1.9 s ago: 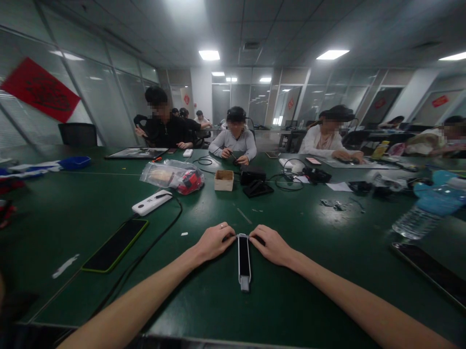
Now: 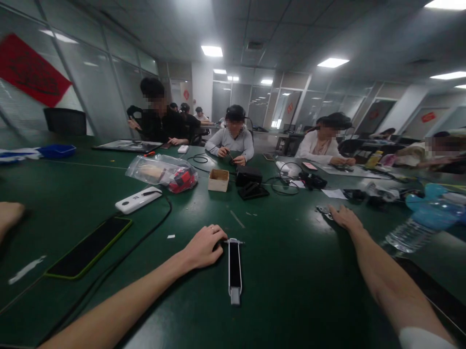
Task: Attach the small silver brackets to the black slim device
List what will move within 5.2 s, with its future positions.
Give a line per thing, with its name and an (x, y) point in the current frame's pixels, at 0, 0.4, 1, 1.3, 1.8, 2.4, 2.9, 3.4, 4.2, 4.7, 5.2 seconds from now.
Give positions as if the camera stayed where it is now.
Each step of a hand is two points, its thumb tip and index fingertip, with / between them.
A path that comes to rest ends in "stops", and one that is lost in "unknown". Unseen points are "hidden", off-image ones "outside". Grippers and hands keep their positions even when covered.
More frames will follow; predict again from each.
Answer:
small silver bracket: (322, 210) (310, 219) (285, 236) (269, 248) stops
small silver bracket: (329, 216) (319, 224) (295, 243) (279, 255) (282, 258) stops
bunch of small screws and washers: (312, 223) (312, 223) (312, 223) (312, 223) (312, 223) (306, 225) (296, 234) (282, 247) stops
right hand: (329, 205)/(341, 206) (305, 205)/(307, 201) (272, 245)/(264, 231) (269, 249)/(264, 230) (324, 209)/(337, 209) (305, 218)/(309, 211) (288, 243)/(290, 225) (279, 229)/(271, 225) (278, 235)/(277, 238) (280, 235)/(273, 233) (280, 232)/(275, 232)

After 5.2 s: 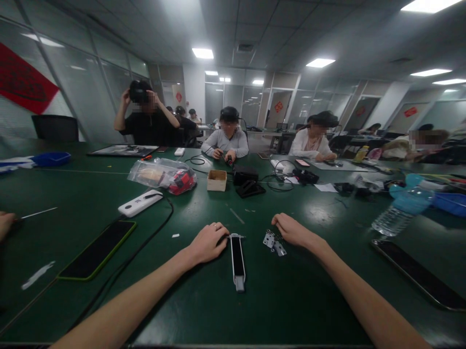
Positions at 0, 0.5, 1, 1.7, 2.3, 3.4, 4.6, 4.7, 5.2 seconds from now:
right hand: (277, 226)/(272, 226) (246, 235)/(241, 233) (246, 241)/(241, 239) (246, 241)/(243, 239) (243, 241)/(241, 239) (242, 240)/(239, 236) (273, 231)/(269, 232) stops

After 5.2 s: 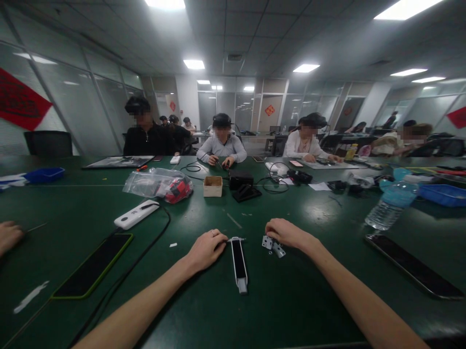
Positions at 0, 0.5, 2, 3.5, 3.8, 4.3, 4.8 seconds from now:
right hand: (268, 232)/(268, 235) (268, 229)/(266, 231) (241, 241)/(239, 241) (245, 242)/(242, 242) stops

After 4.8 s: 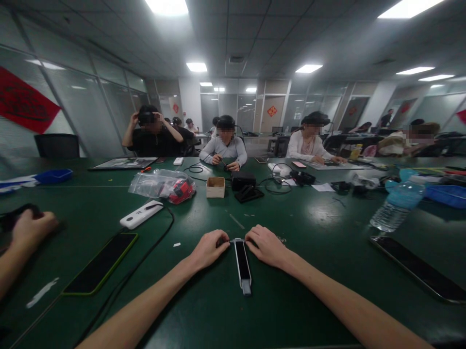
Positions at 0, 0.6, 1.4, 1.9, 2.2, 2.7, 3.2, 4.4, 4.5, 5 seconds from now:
right hand: (248, 242)/(246, 243) (246, 241)/(246, 242) (282, 236)/(279, 238) (281, 235)/(280, 239) (282, 237)/(282, 239) (274, 232)/(274, 234) (250, 237)/(250, 239) (246, 241)/(246, 239) stops

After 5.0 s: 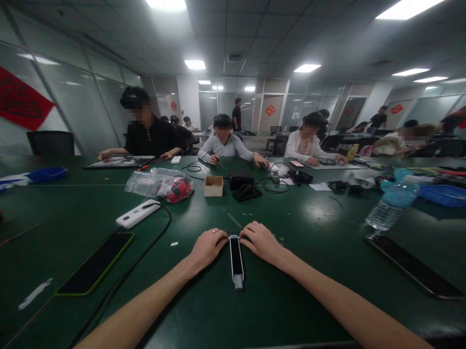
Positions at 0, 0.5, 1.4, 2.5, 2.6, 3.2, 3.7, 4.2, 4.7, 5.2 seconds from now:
right hand: (240, 241)/(240, 238) (273, 228)/(271, 229) (278, 235)/(277, 237) (240, 241)/(239, 241) (242, 240)/(241, 239) (244, 241)/(244, 240) (244, 241)/(244, 240) (243, 240)/(243, 239) (242, 240)/(242, 239) (269, 223)/(267, 226)

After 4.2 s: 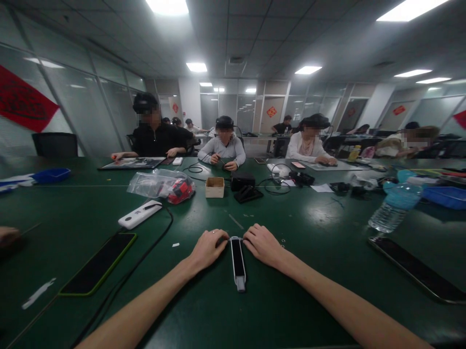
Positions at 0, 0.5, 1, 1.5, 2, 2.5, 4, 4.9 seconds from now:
right hand: (245, 241)/(244, 241) (244, 242)/(244, 240) (271, 225)/(269, 227) (275, 236)/(273, 237) (270, 240)/(272, 242) (265, 233)/(265, 236) (249, 240)/(245, 239) (247, 238)/(243, 240)

